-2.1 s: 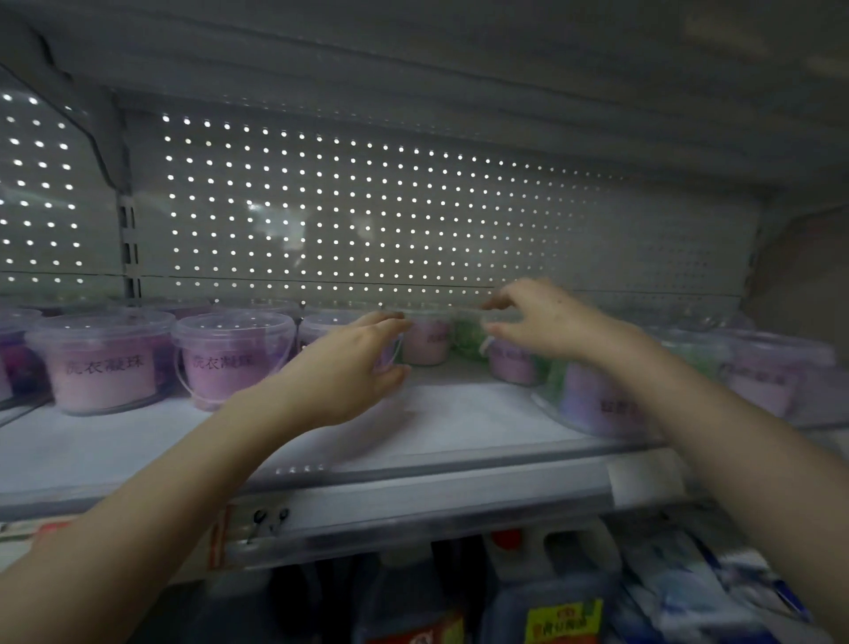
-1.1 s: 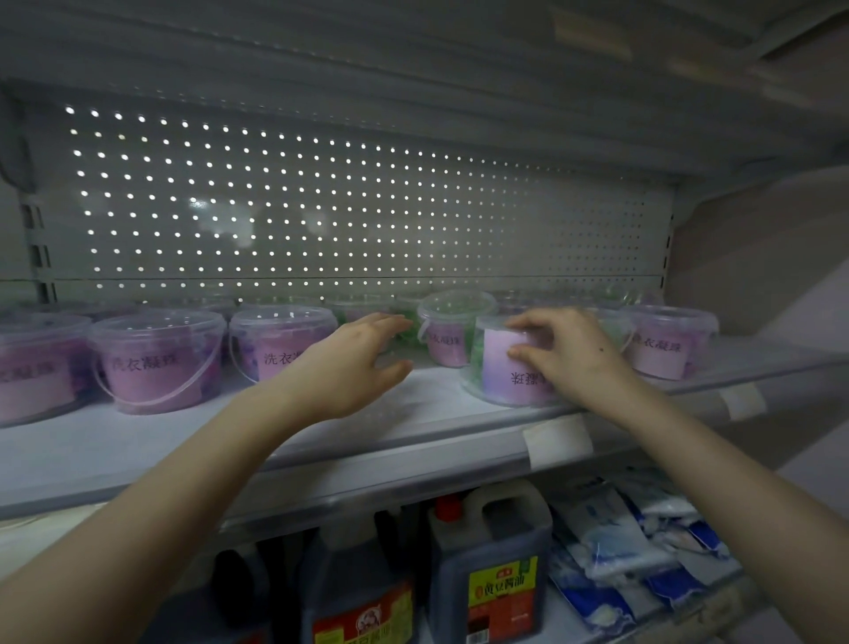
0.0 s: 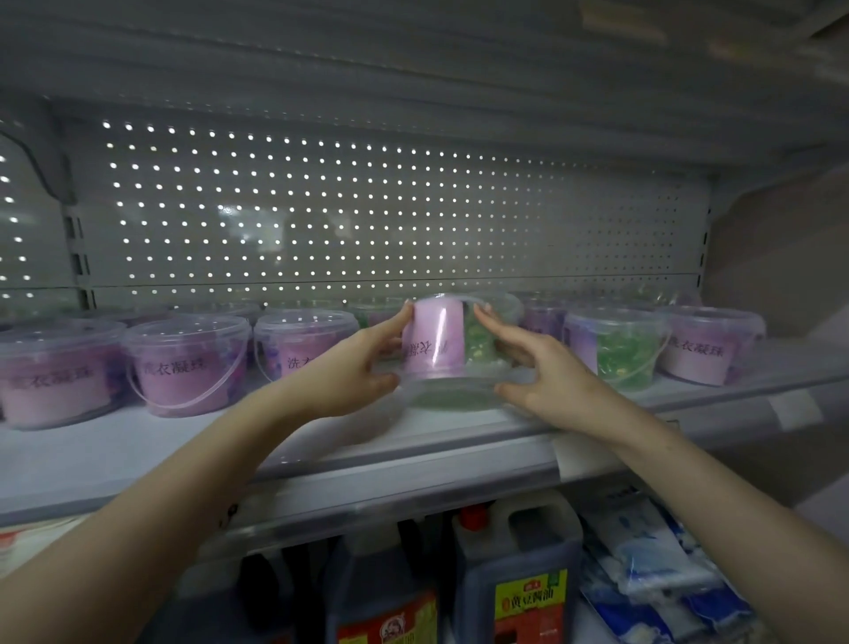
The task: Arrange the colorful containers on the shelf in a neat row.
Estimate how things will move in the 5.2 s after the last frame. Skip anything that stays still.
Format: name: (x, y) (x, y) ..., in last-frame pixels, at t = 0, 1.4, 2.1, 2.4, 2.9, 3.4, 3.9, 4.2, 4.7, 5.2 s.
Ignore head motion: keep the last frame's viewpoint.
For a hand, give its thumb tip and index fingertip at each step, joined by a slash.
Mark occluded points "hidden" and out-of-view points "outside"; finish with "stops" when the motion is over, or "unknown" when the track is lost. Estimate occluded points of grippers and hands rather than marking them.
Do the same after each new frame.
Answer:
clear tub of green pods with pink label: (458, 348) (415, 347) (415, 361) (409, 360) (408, 357) (410, 357) (415, 356) (410, 353) (399, 346) (398, 346)
left hand: (395, 377)/(410, 299) (390, 359)/(377, 295) (360, 361)/(354, 313) (374, 370)/(373, 329) (388, 359)/(372, 311) (414, 367)/(380, 324) (413, 375)/(415, 313) (378, 356)/(380, 301) (340, 357)/(343, 309) (335, 360)/(341, 311)
right hand: (490, 387)/(475, 302) (430, 384)/(438, 306) (403, 366)/(434, 299) (388, 359)/(444, 315) (466, 362)/(451, 309) (482, 374)/(445, 324) (449, 354)/(437, 320) (418, 347)/(428, 326) (374, 337)/(402, 316) (402, 355)/(406, 303)

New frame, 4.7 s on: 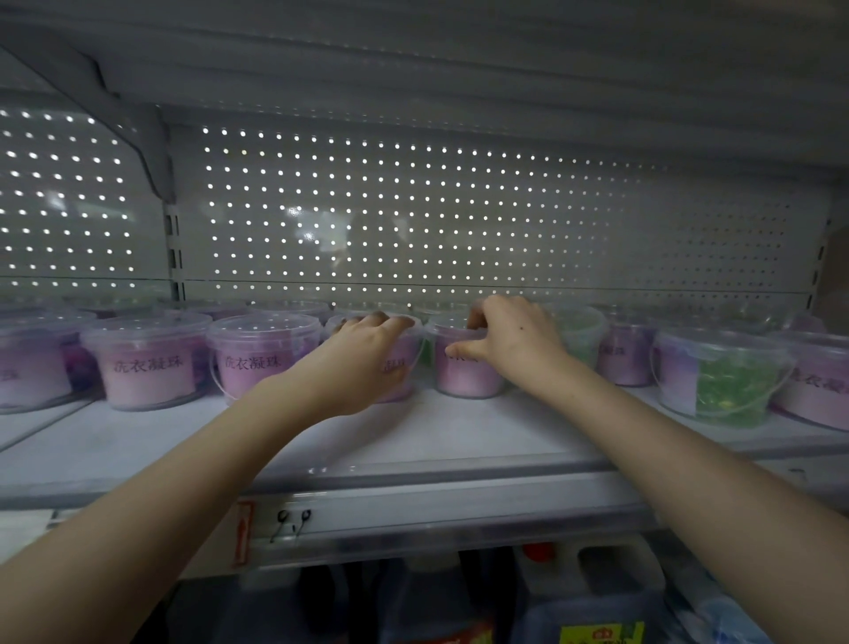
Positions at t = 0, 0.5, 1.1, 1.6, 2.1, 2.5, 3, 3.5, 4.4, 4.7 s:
clear tub of green pods with pink label and white handle: (578, 333) (578, 333) (558, 353) (570, 359) (562, 356) (571, 350) stops
clear tub of green pods with purple-pink label: (719, 377) (719, 377) (719, 377) (719, 377) (719, 377) (719, 377) (739, 375) (756, 376) (669, 394) (588, 397)
left hand: (410, 364)/(415, 315) (406, 367)/(413, 316) (443, 377)/(452, 328) (488, 373)/(489, 316) (505, 370)/(505, 322) (557, 373)/(549, 321) (615, 379)/(605, 324) (617, 384)/(608, 328) (582, 408)/(547, 353) (520, 418)/(509, 359)
right hand: (443, 345)/(473, 325) (474, 367)/(479, 311) (567, 364)/(573, 322) (594, 344)/(593, 332) (573, 352)/(592, 366) (667, 324)/(631, 297) (711, 366)/(705, 343) (752, 370)/(737, 350) (684, 383)/(667, 358) (618, 384)/(607, 371)

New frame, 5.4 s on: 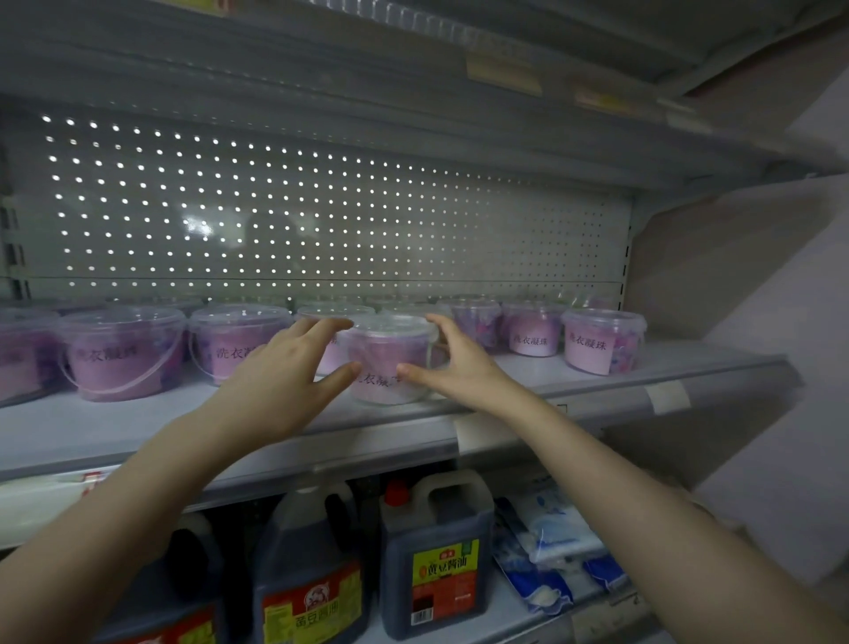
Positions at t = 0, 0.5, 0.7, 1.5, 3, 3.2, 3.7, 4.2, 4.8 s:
clear tub of purple pods with pink label: (474, 323) (474, 323) (474, 323) (471, 323) (459, 292) (460, 289) (480, 277) stops
clear tub of purple pods with pink label: (532, 328) (532, 328) (532, 328) (532, 328) (532, 328) (532, 328) (528, 330) (528, 330) (490, 330)
left hand: (362, 363)/(353, 319) (459, 356)/(445, 318) (482, 350)/(473, 317) (446, 310)/(431, 299) (413, 305)/(398, 326) (415, 302)/(401, 321) (423, 301)/(413, 319) (443, 313)/(441, 315) (440, 315)/(436, 307)
right hand: (391, 368)/(424, 311) (578, 339)/(590, 305) (587, 340)/(598, 310) (453, 321)/(456, 313) (467, 308)/(462, 307) (465, 311)/(460, 302) (521, 321)/(522, 293) (533, 330)/(537, 307) (511, 319)/(504, 311)

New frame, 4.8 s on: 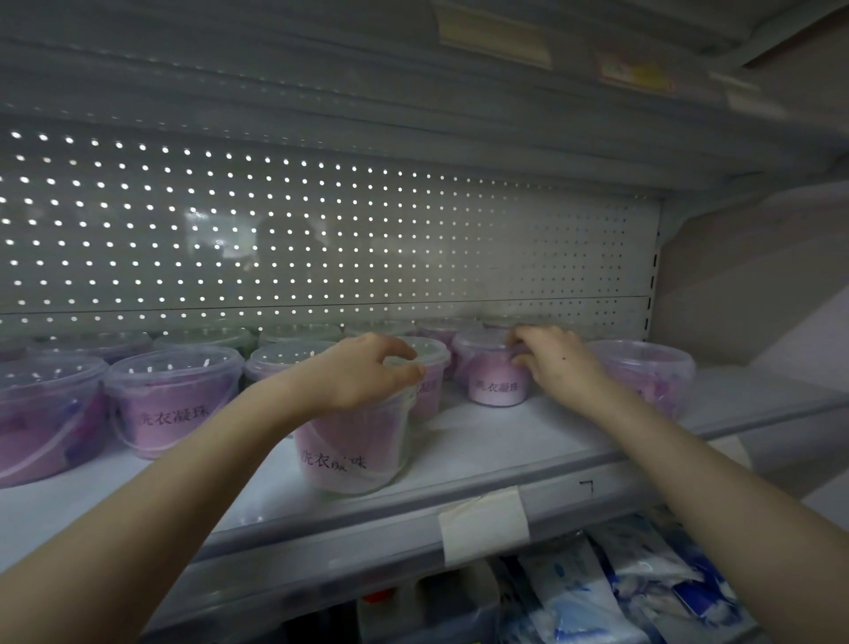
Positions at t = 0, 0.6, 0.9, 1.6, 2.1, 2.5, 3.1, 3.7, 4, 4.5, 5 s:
clear tub of pink and blue pods with pink label: (643, 377) (643, 377) (643, 377) (668, 384) (686, 375) (701, 369) (701, 369) (701, 369) (701, 369) (692, 377) (654, 365)
clear tub of green pods with pale pink label: hidden hidden hidden (577, 356) (577, 356) (577, 356) (566, 358) stops
left hand: (423, 365)/(421, 350) (427, 366)/(424, 352) (427, 366)/(422, 350) (526, 402)/(516, 378) (543, 416)/(533, 390) (541, 403)/(534, 379) (532, 398)/(528, 377) (518, 395)/(515, 373) (537, 401)/(530, 379) (607, 416)/(596, 393) (607, 409)/(585, 388)
right hand: (519, 357)/(510, 345) (519, 356)/(504, 335) (522, 359)/(511, 329) (659, 365)/(648, 350) (657, 361)/(654, 344) (617, 350)/(600, 331) (593, 355)/(577, 341) (545, 349)/(541, 336) (585, 360)/(575, 335) (696, 363)/(685, 337) (649, 358)/(670, 349)

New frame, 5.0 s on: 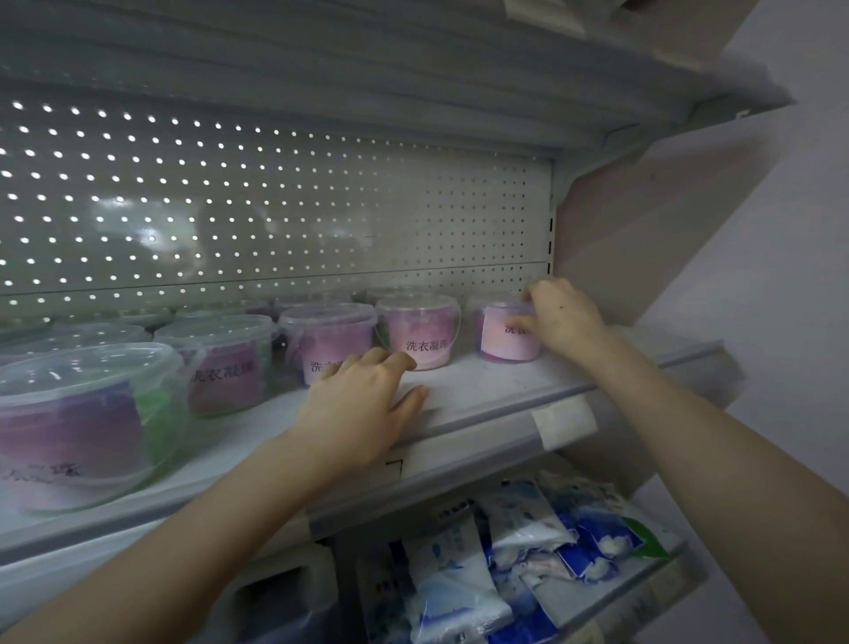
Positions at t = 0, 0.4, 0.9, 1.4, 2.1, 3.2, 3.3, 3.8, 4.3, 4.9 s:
clear tub of green pods with purple-pink label: (85, 425) (85, 425) (85, 425) (85, 425) (85, 425) (85, 425) (97, 420) (199, 414) (359, 381) (477, 350)
clear tub of pink and blue pods with pink label: (509, 328) (491, 321) (476, 314) (472, 311) (468, 308) stops
left hand: (427, 379)/(418, 357) (426, 373)/(420, 355) (409, 365)/(403, 353) (410, 366)/(406, 358) (399, 357)/(399, 347) outside outside (71, 445)/(111, 343) (281, 423)/(308, 331) (450, 399)/(439, 329)
right hand: (508, 321)/(532, 311) (510, 312)/(512, 311) (477, 297)/(488, 302) (474, 292)/(477, 295) (480, 297)/(468, 279) (86, 399)/(138, 331) (14, 427)/(112, 337) (108, 434)/(186, 347) (329, 391)/(373, 337) (464, 368)/(492, 321)

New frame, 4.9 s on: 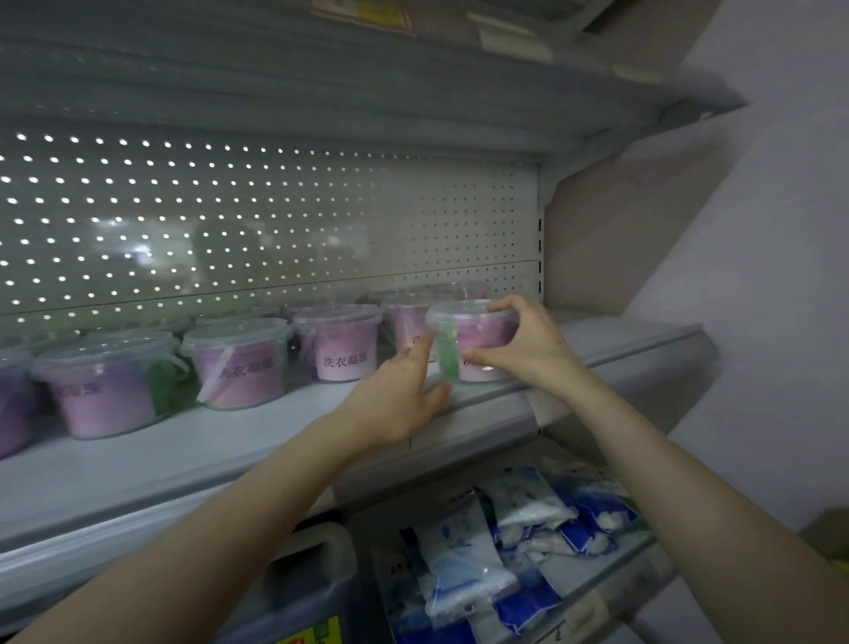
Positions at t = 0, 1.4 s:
clear tub of green pods with purple-pink label: (474, 340) (484, 314)
left hand: (451, 382)/(438, 321) (472, 358)/(454, 347)
right hand: (462, 355)/(486, 313) (484, 328)/(499, 291)

